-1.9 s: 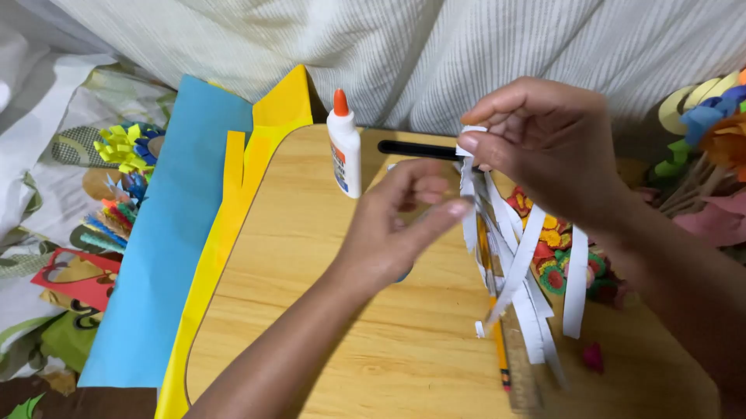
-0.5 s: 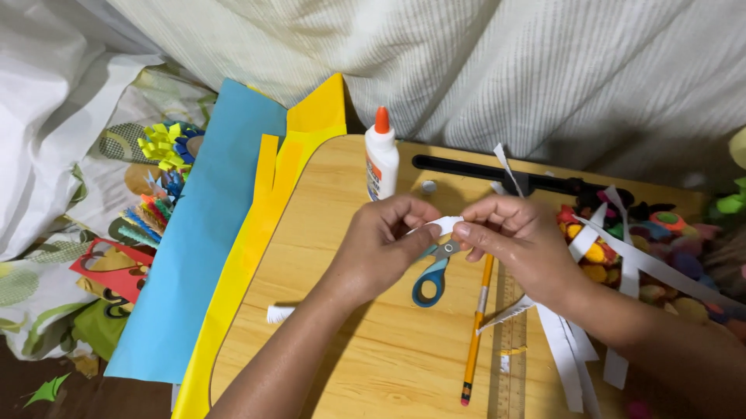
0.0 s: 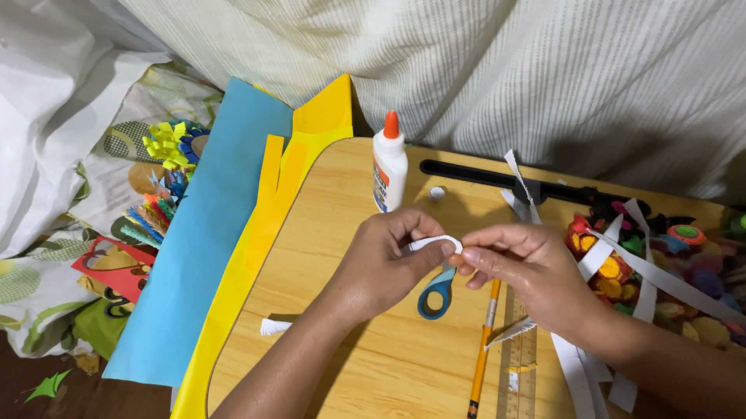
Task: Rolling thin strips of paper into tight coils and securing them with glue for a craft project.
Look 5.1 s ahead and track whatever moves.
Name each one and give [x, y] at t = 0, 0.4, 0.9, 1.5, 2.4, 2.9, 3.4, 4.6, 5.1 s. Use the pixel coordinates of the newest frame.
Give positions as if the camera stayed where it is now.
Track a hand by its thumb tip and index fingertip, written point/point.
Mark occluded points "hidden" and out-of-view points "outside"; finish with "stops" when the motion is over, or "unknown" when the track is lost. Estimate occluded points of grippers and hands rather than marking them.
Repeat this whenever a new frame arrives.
white fringed paper strip: [429, 242] [428, 245] [432, 251] [431, 251] [420, 263] [401, 237] [418, 249] stops
small white paper coil: [437, 193] [437, 193] [437, 193] [437, 193] [437, 193] [450, 201] [473, 242] [474, 249] [468, 248]
left hand: [447, 249]/[446, 245] [454, 249]/[444, 253] [453, 254]/[441, 262] [452, 255]/[441, 262] [414, 269]/[411, 268] [431, 255]/[424, 238] [459, 252]/[458, 242] [462, 255]/[464, 244] [457, 256]/[455, 250]
right hand: [469, 254]/[456, 247] [469, 262]/[456, 251] [462, 266]/[452, 260] [461, 269]/[451, 260] [448, 217]/[455, 185] [455, 208]/[455, 185] [479, 248]/[479, 241] [483, 261]/[486, 249] [479, 261]/[475, 232]

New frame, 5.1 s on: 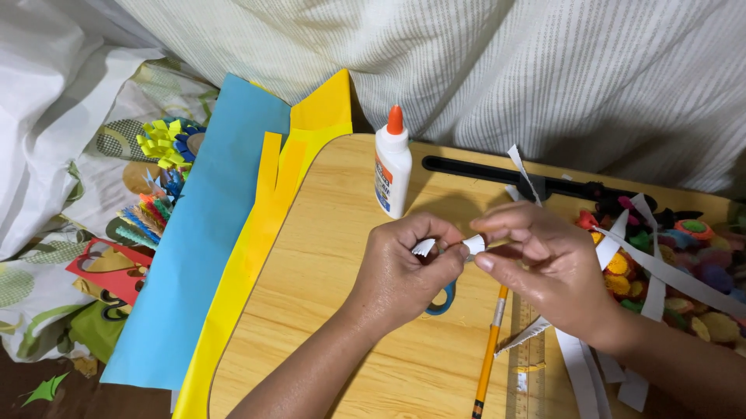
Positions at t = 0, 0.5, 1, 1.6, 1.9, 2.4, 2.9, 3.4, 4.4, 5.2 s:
white fringed paper strip: [423, 247] [420, 244] [419, 247] [420, 248] [418, 246] [414, 243] [408, 239] [416, 246] hidden [444, 264]
small white paper coil: [474, 244] [477, 243] [476, 248] [473, 252] [475, 245] [473, 244] [474, 240] [476, 246] [465, 196] [462, 195]
left hand: [462, 253]/[460, 247] [462, 244]/[465, 233] [465, 248]/[466, 239] [462, 249]/[467, 242] [461, 240]/[469, 233] [453, 232]/[464, 225] [463, 242]/[465, 225] [467, 247]/[469, 237] [416, 244]/[422, 249] [431, 257]/[441, 264]
right hand: [485, 258]/[481, 228] [482, 251]/[478, 233] [475, 258]/[473, 242] [476, 259]/[476, 250] [477, 251]/[475, 242] [476, 255]/[476, 235] [479, 254]/[478, 231] [478, 256]/[476, 237] [472, 198]/[461, 196] [480, 245]/[465, 235]

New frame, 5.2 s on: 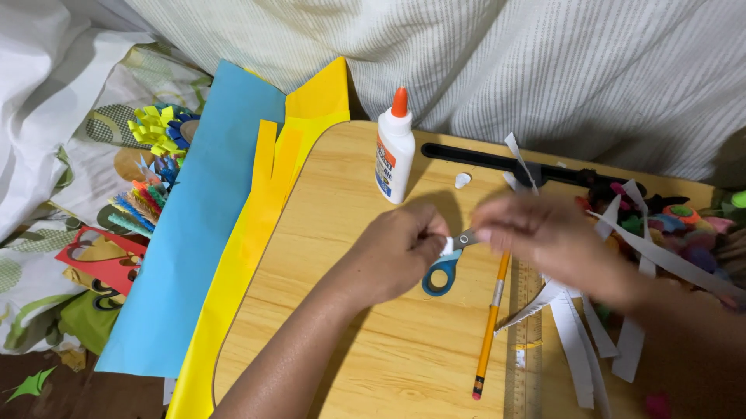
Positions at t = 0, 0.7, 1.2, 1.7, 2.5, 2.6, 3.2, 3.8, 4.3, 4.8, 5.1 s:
white fringed paper strip: [446, 246] [454, 254] [450, 255] [450, 253] [445, 235] [447, 233] [482, 224] [416, 243] [450, 271] [436, 226] [452, 238]
left hand: [434, 238]/[443, 246] [439, 256]/[448, 255] [437, 259]/[444, 262] [438, 254]/[444, 257] [455, 241]/[455, 241] [454, 239]/[457, 235] [476, 226]/[478, 231] [438, 269]/[412, 256] [451, 230]/[439, 209] [426, 244]/[430, 237] [476, 254]/[470, 224]
right hand: [480, 228]/[465, 219] [491, 237]/[476, 215] [495, 204]/[456, 169] [499, 203]/[457, 163] [487, 239]/[467, 227] [488, 235]/[474, 226] [493, 240]/[488, 212] [508, 225]/[511, 209] [535, 204]/[535, 195] [508, 219]/[513, 216] [490, 247]/[490, 239]

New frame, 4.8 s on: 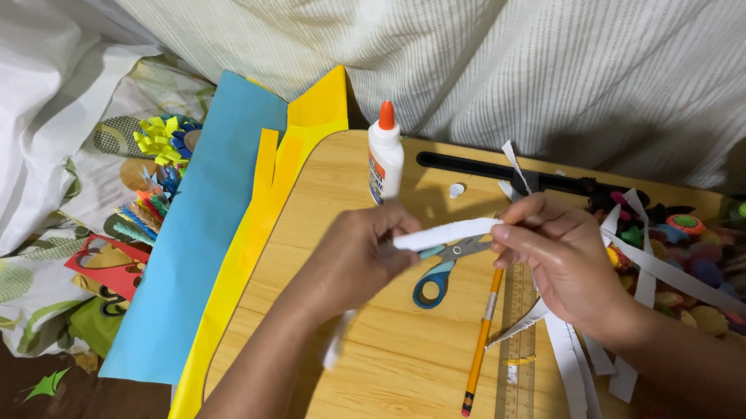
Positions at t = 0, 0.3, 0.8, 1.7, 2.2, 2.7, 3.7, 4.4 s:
white fringed paper strip: [425, 237] [441, 250] [438, 246] [438, 254] [439, 257] [442, 259] [450, 260] [448, 260]
left hand: [416, 256]/[419, 249] [463, 268]/[459, 236] [451, 251]/[443, 253] [460, 259]/[443, 269] [457, 262]/[442, 271] [451, 266]/[446, 274] stops
right hand: [498, 232]/[503, 228] [480, 259]/[480, 251] [477, 262]/[465, 256] [473, 273]/[463, 255] [469, 273]/[459, 261] [468, 273]/[458, 262] [466, 272]/[459, 267] [467, 277]/[460, 268]

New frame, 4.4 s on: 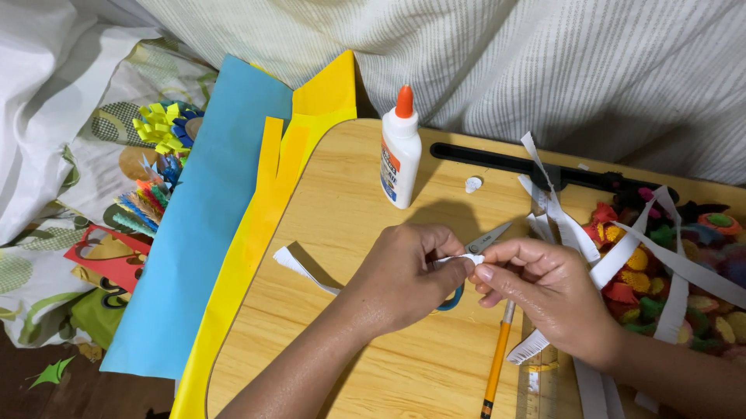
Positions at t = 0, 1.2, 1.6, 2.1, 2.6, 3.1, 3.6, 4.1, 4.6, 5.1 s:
white fringed paper strip: [464, 258] [475, 264] [477, 263] [477, 268] [481, 271] [328, 277] [473, 272] [328, 276] [470, 259] [474, 263]
left hand: [468, 265]/[463, 277] [467, 267]/[461, 279] [467, 267]/[464, 281] [467, 270]/[464, 283] [467, 273]/[467, 284] [487, 283]/[477, 286] [473, 266]/[468, 277] [474, 264]/[471, 271] [469, 264]/[469, 240] [469, 266]/[472, 244]
right hand: [483, 276]/[476, 266] [479, 278]/[481, 272] [482, 281]/[472, 267] [479, 287]/[478, 276] [476, 289]/[481, 282] [475, 294]/[483, 292] [489, 272]/[475, 273] [484, 278]/[472, 270] [486, 274]/[481, 268] [482, 278]/[481, 276]

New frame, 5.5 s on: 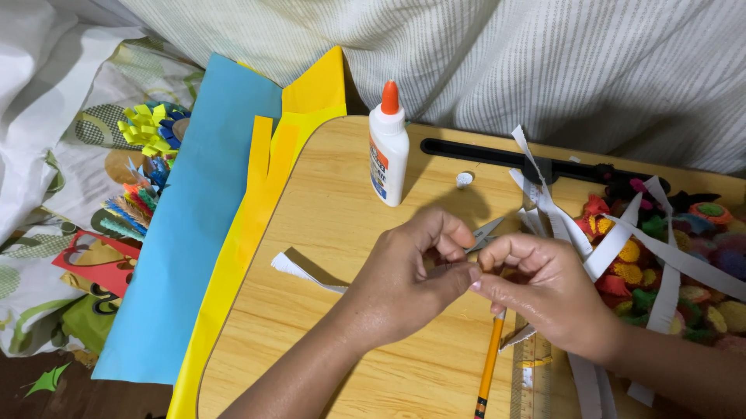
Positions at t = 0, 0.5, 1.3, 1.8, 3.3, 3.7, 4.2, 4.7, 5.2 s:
white fringed paper strip: [321, 283] [317, 281] [455, 254] [465, 261] [468, 260] [466, 257] [452, 255] [457, 256] [467, 259]
left hand: [476, 271]/[471, 249] [464, 262]/[463, 247] [452, 267]/[463, 241] [481, 271]/[474, 254] [469, 268]/[478, 246] [467, 262]/[477, 243] [448, 270]/[454, 243] [464, 269]/[470, 246] [462, 265]/[479, 246]
right hand: [473, 283]/[473, 277] [478, 278]/[465, 253] [476, 261]/[464, 264] [475, 266]/[471, 269] [479, 267]/[478, 262] [484, 266]/[463, 247] [484, 261]/[473, 253] [483, 265]/[479, 255] [481, 270]/[480, 260]

